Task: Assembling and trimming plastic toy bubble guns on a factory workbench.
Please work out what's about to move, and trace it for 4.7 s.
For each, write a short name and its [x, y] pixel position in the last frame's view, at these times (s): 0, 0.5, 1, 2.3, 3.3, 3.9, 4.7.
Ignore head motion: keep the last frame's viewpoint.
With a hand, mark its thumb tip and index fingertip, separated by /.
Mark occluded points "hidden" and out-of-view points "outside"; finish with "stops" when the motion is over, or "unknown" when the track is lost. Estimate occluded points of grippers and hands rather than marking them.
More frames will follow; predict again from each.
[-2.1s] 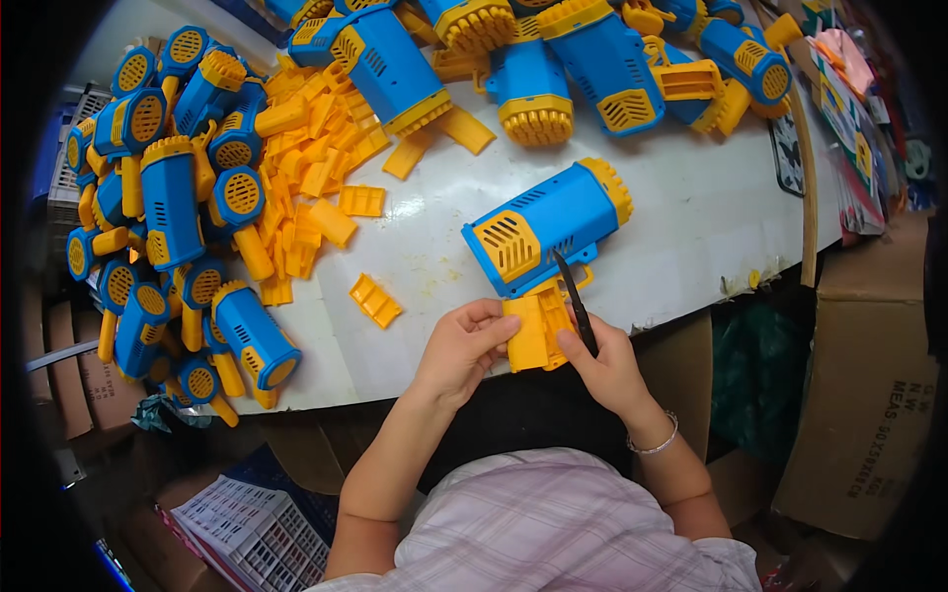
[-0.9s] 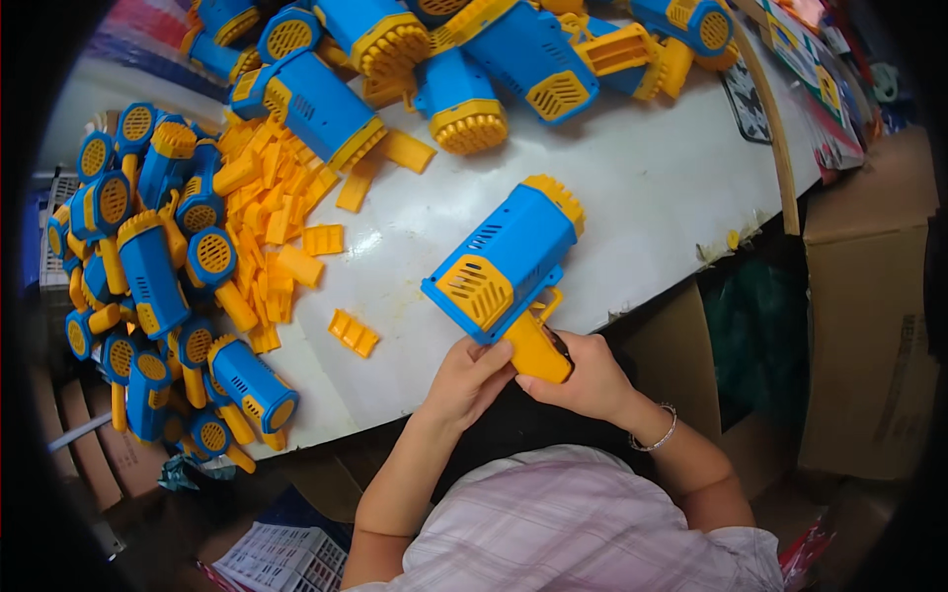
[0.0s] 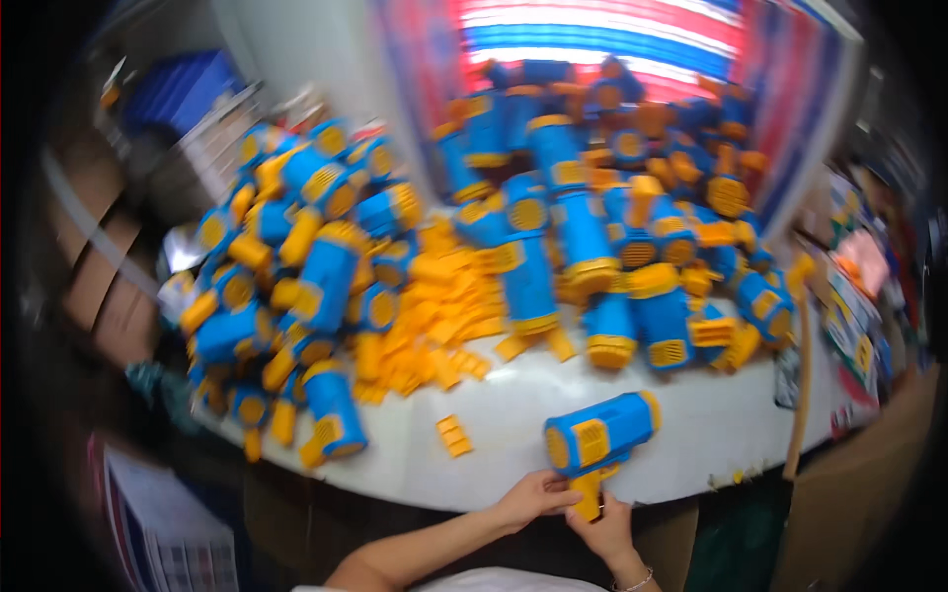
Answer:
black trimming knife: [601, 470] [573, 478] [541, 466] [416, 465] hidden [339, 357] [431, 358]
blue and yellow bubble gun: [600, 434] [209, 393] [266, 378] [263, 385] [263, 385] [290, 321] [309, 312]
blue and yellow bubble gun: [335, 410] [335, 410] [335, 410] [335, 410] [335, 410] [353, 378] [373, 321]
blue and yellow bubble gun: [233, 333] [233, 333] [233, 333] [258, 303] [286, 251] [306, 219] [306, 219]
blue and yellow bubble gun: [373, 306] [373, 306] [373, 306] [373, 306] [386, 281] [419, 261] [419, 261]
yellow plastic battery cover: [585, 497] [244, 438] hidden hidden hidden hidden hidden
left hand: [577, 492]/[584, 479] [257, 435]/[236, 421] [300, 414]/[266, 402] [216, 310]/[189, 306] [252, 250]/[226, 236] [309, 354]/[278, 324] [329, 382]/[321, 347]
right hand: [571, 511]/[587, 489] [554, 492]/[548, 500] [524, 477]/[524, 484] [409, 468]/[414, 461] [330, 268]/[331, 219] [317, 392]/[352, 343] [409, 384]/[416, 362]

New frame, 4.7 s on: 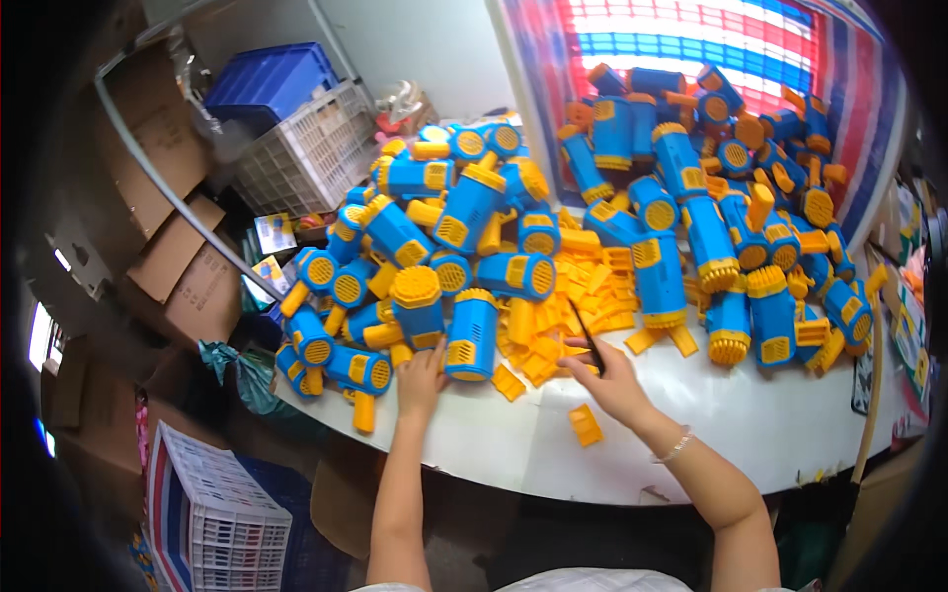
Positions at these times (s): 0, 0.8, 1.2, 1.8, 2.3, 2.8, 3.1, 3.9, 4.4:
black trimming knife: [588, 339] [708, 401] [687, 389] [686, 390] [671, 398] [654, 407] [664, 394] [651, 422] [675, 390]
blue and yellow bubble gun: [419, 308] [454, 281] stops
yellow plastic battery cover: hidden [613, 332] [664, 397] [653, 403] [652, 398] [647, 405] [639, 412] [640, 414] [655, 418]
left hand: [446, 377]/[443, 340] [614, 344]/[611, 325] [665, 400]/[669, 403] [653, 399]/[655, 410] [653, 395]/[655, 407] [643, 401]/[643, 414] [639, 408]/[641, 420] [636, 411]/[639, 423] [650, 414]/[652, 422]
right hand: [568, 365]/[569, 345] [706, 416]/[705, 405] [683, 404]/[680, 386] [683, 415]/[688, 420] [682, 409]/[691, 413] [670, 414]/[678, 420] [666, 417]/[676, 421] [665, 428]/[675, 430] [675, 402]/[673, 400]

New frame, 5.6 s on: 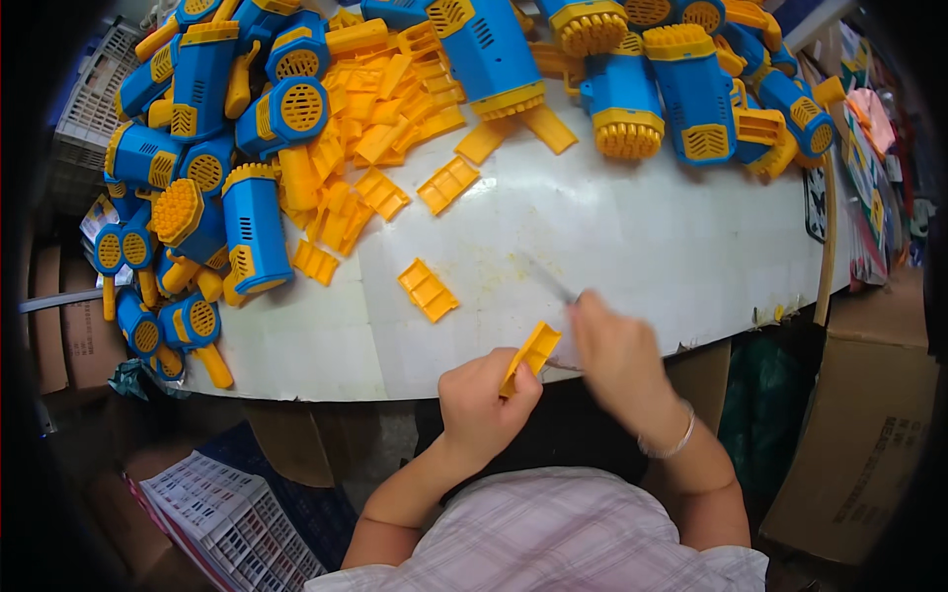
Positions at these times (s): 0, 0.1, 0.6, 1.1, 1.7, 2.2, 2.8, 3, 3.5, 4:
black trimming knife: [552, 283] [549, 320] [525, 333] [556, 295] [563, 308] [588, 270] [603, 245] [582, 214] [637, 200] [681, 189]
blue and yellow bubble gun: [487, 53] [487, 53] [487, 53] [487, 53] [487, 53] [487, 53] [487, 53] [487, 53] [471, 35] [623, 259]
yellow plastic battery cover: [530, 358] [517, 354] [526, 344] [538, 329] [557, 320] [549, 332] [558, 341] [545, 341] [362, 305] [557, 323]
left hand: [522, 355]/[521, 356] [517, 359]/[516, 361] [518, 354]/[516, 354] [532, 342]/[534, 332] [546, 331]/[545, 322] [543, 335]/[538, 336] [543, 336]/[541, 331] [534, 343]/[556, 332] [339, 304]/[385, 263] [544, 319]/[542, 297]
right hand: [566, 332]/[581, 338] [570, 334]/[588, 343] [568, 348]/[587, 352] [586, 331]/[607, 339] [605, 332]/[625, 335] [603, 319]/[625, 322] [585, 301]/[579, 267] [549, 271]/[547, 268] [472, 33]/outside [704, 273]/[667, 199]

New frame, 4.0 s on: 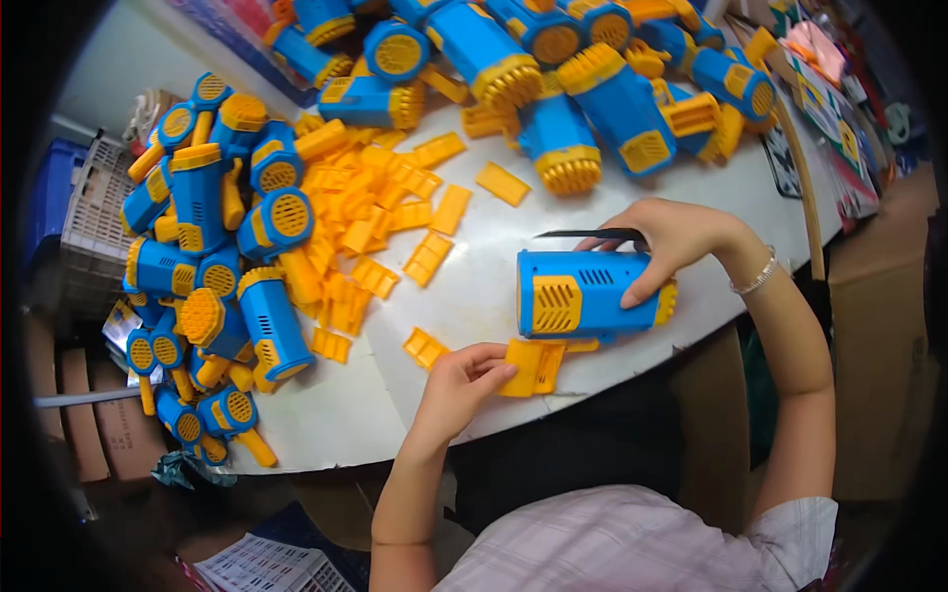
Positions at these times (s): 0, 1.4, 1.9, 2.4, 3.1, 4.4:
black trimming knife: [595, 234] [620, 349] [612, 384] [616, 388] [631, 378] [479, 385]
blue and yellow bubble gun: [592, 293] [598, 290] [571, 312] [564, 307] [280, 466] [276, 407]
yellow plastic battery cover: [521, 367] [603, 373] [600, 392] [593, 388] [348, 509] [314, 447]
yellow plastic battery cover: [425, 349] [425, 349] [425, 349] [425, 349] [425, 349] [503, 379]
left hand: [508, 366]/[507, 349] [595, 380]/[586, 358] [593, 390]/[589, 364] [591, 390]/[594, 358] [345, 510]/[321, 486] [486, 393]/[489, 392]
right hand: [626, 301]/[591, 243] [595, 410]/[599, 364] [596, 411]/[599, 376] [593, 414]/[599, 384] [605, 397]/[596, 411] [507, 394]/[525, 396]

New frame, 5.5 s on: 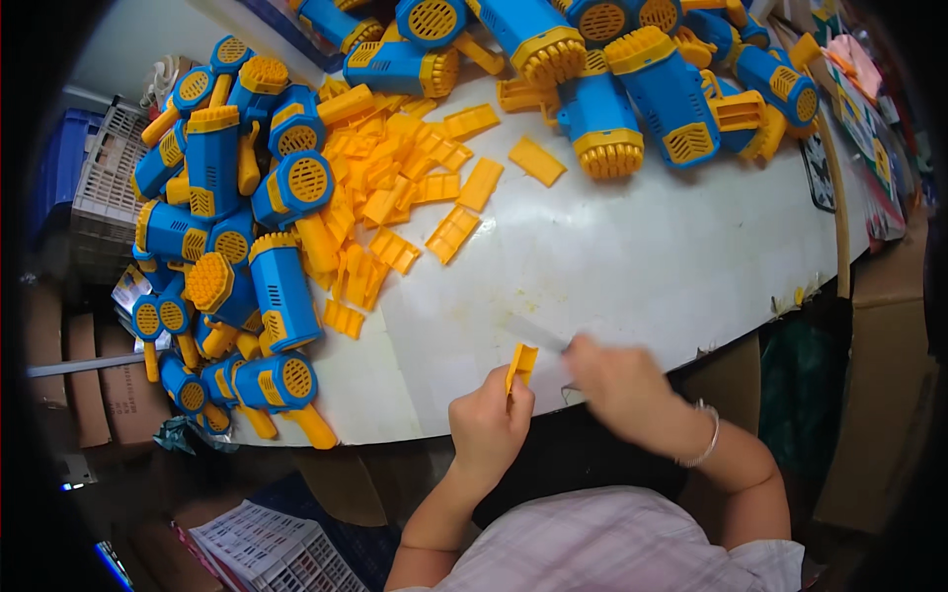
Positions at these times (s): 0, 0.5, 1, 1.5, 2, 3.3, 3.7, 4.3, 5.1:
black trimming knife: [539, 333] [525, 356] [560, 326] [581, 316] [577, 330] [554, 363] [551, 345] [598, 274] [696, 280]
yellow plastic battery cover: [520, 369] [527, 359] [527, 362] [537, 376] [517, 353] [509, 367] [512, 364] [525, 354] [445, 376]
left hand: [518, 373]/[518, 367] [523, 375]/[522, 380] [533, 375]/[532, 369] [554, 375]/[551, 373] [525, 337]/[544, 349] [530, 355]/[542, 374] [536, 351]/[545, 370] [557, 346]/[562, 354] [447, 377]/[446, 327]
right hand: [571, 352]/[589, 353] [564, 373]/[583, 373] [583, 361]/[605, 364] [577, 346]/[576, 321] [577, 342]/[585, 339] [591, 353]/[613, 353] [589, 352]/[612, 350] [583, 322]/[577, 308] [775, 111]/[769, 80]

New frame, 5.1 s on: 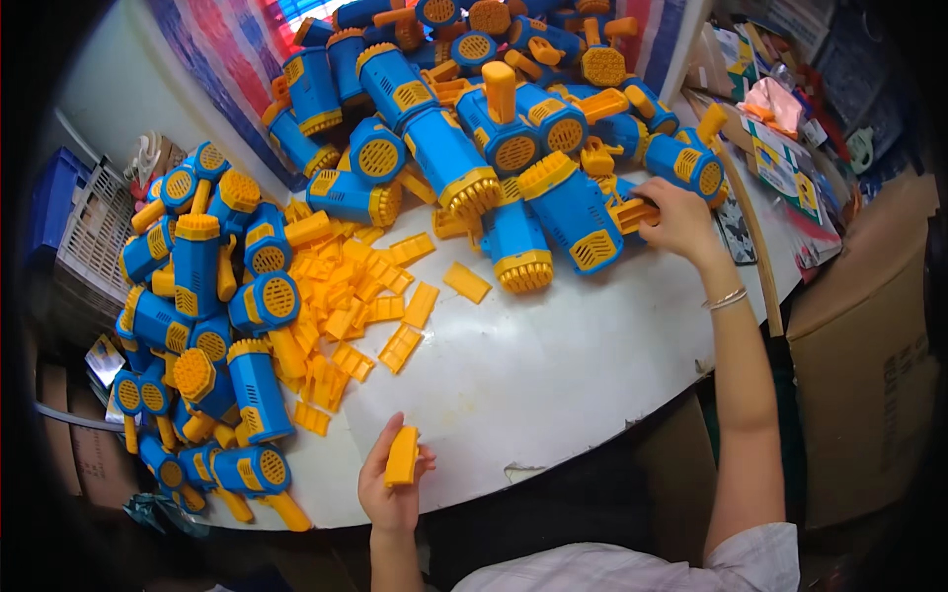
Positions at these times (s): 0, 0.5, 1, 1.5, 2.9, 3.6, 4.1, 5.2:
black trimming knife: [580, 366] [624, 360] [538, 419] [537, 420] [546, 420] [575, 439] [549, 442] [529, 444]
blue and yellow bubble gun: [573, 215] [603, 306] [510, 371] [508, 374] [521, 368] [498, 379] [510, 385] [472, 382]
yellow plastic battery cover: [401, 456] [501, 440] [512, 450] [510, 449] [518, 443] [546, 440] [537, 449] [508, 450]
left hand: [397, 448]/[395, 415] [486, 445]/[477, 408] [501, 448]/[495, 443] [499, 448]/[493, 446] [508, 446]/[504, 433] [530, 441]/[530, 415] [528, 447]/[525, 426] [498, 460]/[501, 430]
right hand: [645, 213]/[639, 188] [595, 376]/[600, 369] [530, 438]/[526, 432] [529, 440]/[524, 428] [541, 440]/[528, 431] [549, 465]/[549, 437] [531, 466]/[538, 441] [515, 480]/[520, 444]

